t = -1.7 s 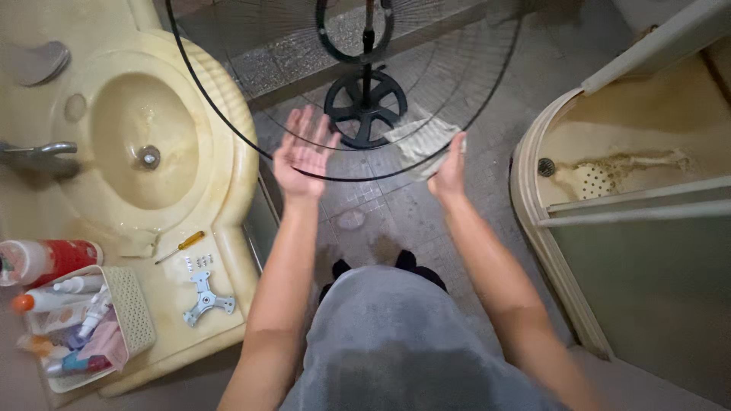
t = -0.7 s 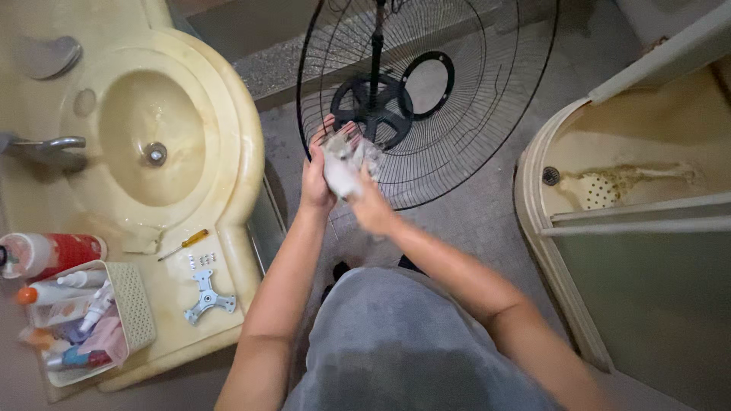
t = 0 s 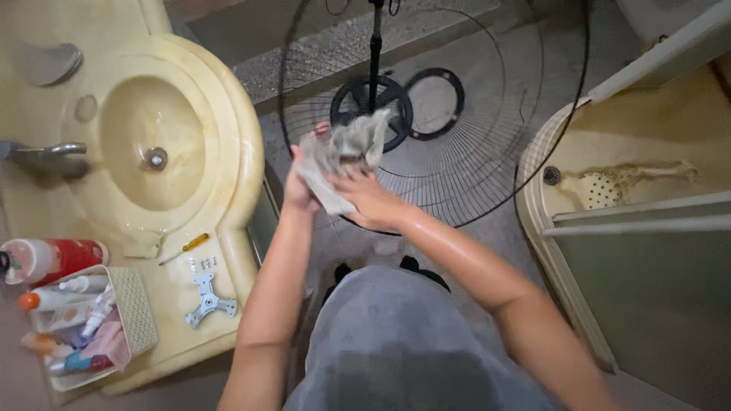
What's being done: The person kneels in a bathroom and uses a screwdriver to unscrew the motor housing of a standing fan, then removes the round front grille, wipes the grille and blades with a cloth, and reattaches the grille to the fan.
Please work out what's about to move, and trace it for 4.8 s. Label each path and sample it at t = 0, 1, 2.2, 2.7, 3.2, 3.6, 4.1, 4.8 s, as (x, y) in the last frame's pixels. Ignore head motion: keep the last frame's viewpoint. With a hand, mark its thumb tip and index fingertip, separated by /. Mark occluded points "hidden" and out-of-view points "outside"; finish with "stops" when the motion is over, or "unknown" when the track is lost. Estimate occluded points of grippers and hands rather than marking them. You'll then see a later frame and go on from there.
round black wire fan grille: (434, 97) (408, 81) (425, 113) (418, 92) (383, 75) (420, 77) (390, 55) (414, 105)
off-white cleaning cloth: (343, 154) (424, 134) (366, 135) (329, 161) (501, 105) (396, 137) (415, 131) (521, 153)
left hand: (291, 147)/(319, 127) (278, 147)/(310, 122) (315, 152)/(327, 132) (287, 138)/(321, 119) (243, 140)/(279, 109) (300, 140)/(326, 111) (389, 137)/(384, 95) (272, 110)/(318, 120)
right hand: (339, 209)/(322, 176) (382, 168)/(397, 130) (382, 133)/(370, 128) (334, 204)/(326, 179) (484, 134)/(483, 95) (362, 159)/(394, 117) (424, 152)/(422, 127) (567, 123)/(543, 111)

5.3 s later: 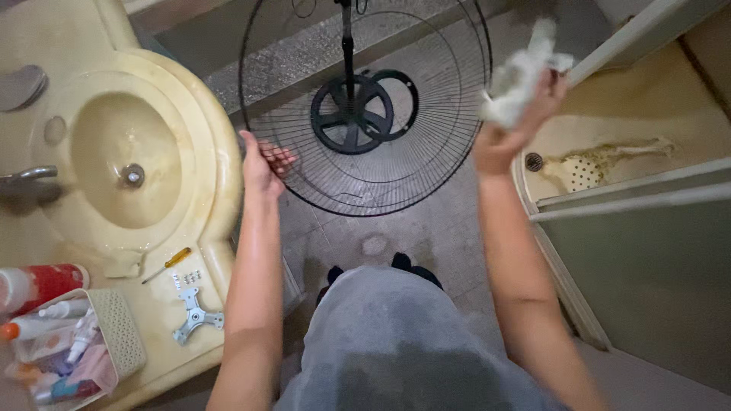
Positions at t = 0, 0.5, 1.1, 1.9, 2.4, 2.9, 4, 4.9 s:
round black wire fan grille: (377, 100) (397, 111) (419, 144) (399, 166) (391, 121) (406, 135) (404, 170) (385, 170)
off-white cleaning cloth: (520, 78) (364, 114) (445, 62) (432, 53) (332, 176) (417, 56) (391, 83) (512, 71)
left hand: (239, 131)/(266, 156) (254, 141)/(282, 165) (276, 138)/(300, 168) (310, 148)/(321, 175) (280, 138)/(303, 149) (265, 146)/(292, 167) (342, 140)/(347, 165) (281, 142)/(289, 170)
right hand: (493, 106)/(540, 77) (364, 161)/(353, 134) (414, 96)/(441, 58) (420, 83)/(423, 51) (331, 215)/(304, 198) (422, 94)/(414, 58) (373, 115)/(393, 81) (502, 86)/(511, 91)

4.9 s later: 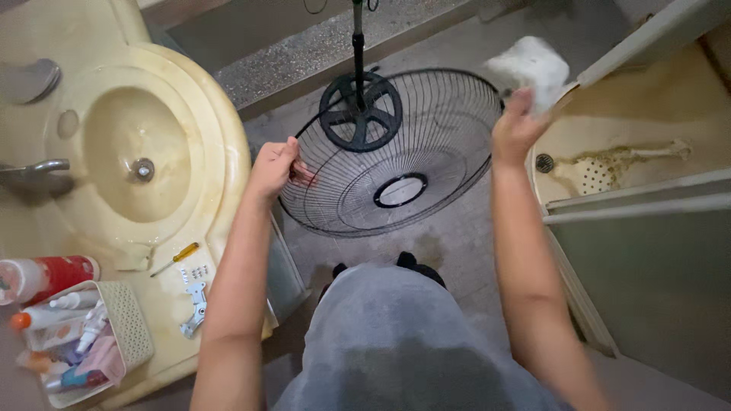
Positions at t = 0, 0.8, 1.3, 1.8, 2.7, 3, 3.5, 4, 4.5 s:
round black wire fan grille: (395, 169) (405, 120) (419, 131) (406, 133) (408, 134) (421, 131) (412, 114) (411, 154) (379, 165)
off-white cleaning cloth: (530, 71) (338, 157) (432, 45) (402, 73) (425, 107) (432, 66) (345, 146) (430, 39) (371, 123)
left hand: (291, 139)/(298, 167) (304, 138)/(323, 138) (288, 145)/(313, 166) (288, 144)/(313, 164) (288, 147)/(313, 169) (282, 149)/(303, 172) (279, 140)/(309, 158) (304, 153)/(323, 173) (344, 163)/(356, 163)
right hand: (519, 86)/(528, 91) (345, 176)/(318, 160) (404, 87)/(428, 31) (407, 78)/(396, 81) (430, 108)/(450, 80) (431, 104)/(434, 53) (351, 180)/(327, 165) (432, 65)/(436, 15) (340, 166)/(344, 141)

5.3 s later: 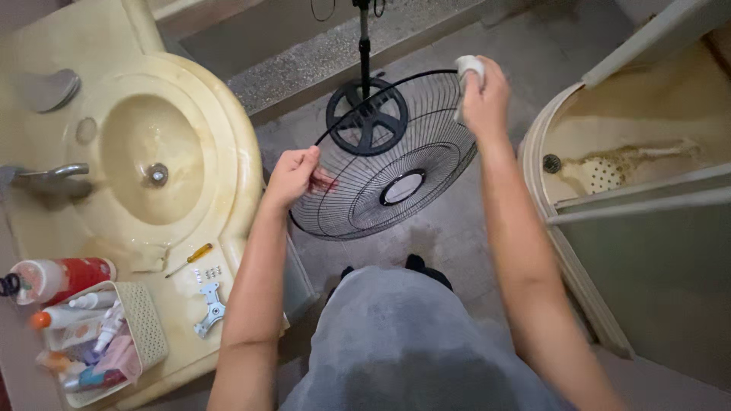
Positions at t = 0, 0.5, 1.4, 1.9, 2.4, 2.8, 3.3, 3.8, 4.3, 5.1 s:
round black wire fan grille: (393, 169) (407, 164) (399, 147) (417, 125) (419, 122) (426, 131) (401, 166) (399, 190) (391, 165) (403, 130)
off-white cleaning cloth: (468, 80) (380, 118) (434, 45) (347, 159) (425, 62) (338, 165) (386, 86) (364, 146) (508, 33) (360, 107)
left hand: (314, 148)/(323, 173) (307, 131)/(354, 157) (328, 143)/(345, 163) (286, 148)/(305, 165) (282, 148)/(302, 171) (284, 145)/(303, 168) (347, 153)/(355, 167) (375, 170)/(381, 169) (308, 136)/(316, 161) (320, 133)/(337, 145)
right hand: (474, 69)/(476, 58) (347, 156)/(343, 128) (442, 67)/(459, 34) (360, 189)/(341, 172) (402, 105)/(397, 74) (345, 201)/(328, 196) (377, 119)/(382, 99) (372, 156)/(377, 135) (511, 51)/(525, 22) (343, 149)/(328, 123)

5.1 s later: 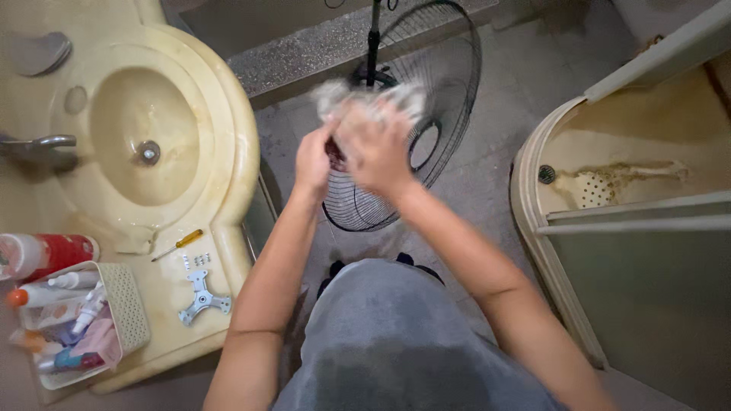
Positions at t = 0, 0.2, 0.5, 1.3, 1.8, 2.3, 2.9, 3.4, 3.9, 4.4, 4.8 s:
round black wire fan grille: (411, 131) (409, 132) (416, 135) (415, 114) (434, 129) (413, 152) (390, 173) (399, 171) (397, 141) (409, 115) (429, 121)
off-white cleaning cloth: (371, 105) (354, 138) (399, 96) (364, 159) (391, 87) (399, 116) (461, 105) (476, 81) (397, 85) (358, 136) (488, 34)
left hand: (325, 127)/(342, 140) (303, 137)/(320, 149) (291, 136)/(314, 157) (269, 135)/(291, 159) (294, 137)/(313, 159) (306, 139)/(330, 164) (321, 158)/(324, 173) (323, 132)/(333, 156) (324, 111)/(346, 137) (297, 121)/(319, 142) (286, 125)/(307, 145)
right hand: (349, 146)/(337, 118) (347, 186)/(325, 169) (417, 97)/(417, 110) (362, 185)/(368, 183) (388, 125)/(376, 94) (396, 142)/(397, 109) (457, 95)/(458, 103) (476, 82)/(474, 66) (365, 114)/(369, 79) (356, 161)/(344, 154) (465, 54)/(472, 19)

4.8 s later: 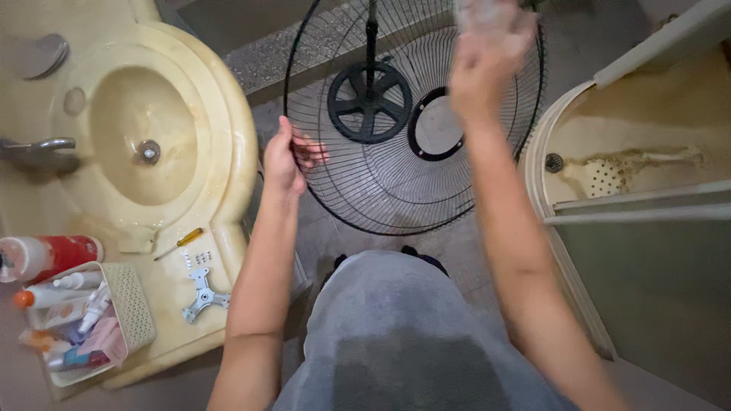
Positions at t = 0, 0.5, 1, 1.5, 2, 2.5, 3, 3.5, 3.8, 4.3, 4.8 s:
round black wire fan grille: (427, 112) (411, 124) (420, 123) (406, 156) (388, 173) (403, 172) (414, 154) (408, 143) (409, 148) (408, 102) (425, 124)
off-white cleaning cloth: (485, 17) (371, 165) (420, 95) (394, 107) (484, 89) (483, 61) (392, 95) (370, 98) (427, 34) (350, 164) (478, 46)
left hand: (281, 120)/(303, 140) (279, 127)/(299, 147) (290, 125)/(311, 146) (355, 133)/(365, 153) (300, 154)/(303, 178) (309, 134)/(317, 164) (312, 131)/(337, 155) (307, 138)/(332, 160) (320, 142)/(337, 159) (290, 127)/(325, 145) (293, 126)/(317, 151)
right hand: (462, 40)/(468, 1) (361, 201)/(359, 197) (397, 124)/(392, 93) (370, 127)/(365, 104) (480, 73)/(478, 88) (480, 59)/(482, 46) (364, 124)/(361, 94) (369, 115)/(365, 101) (436, 30)/(439, 13) (335, 197)/(317, 186) (456, 53)/(473, 16)

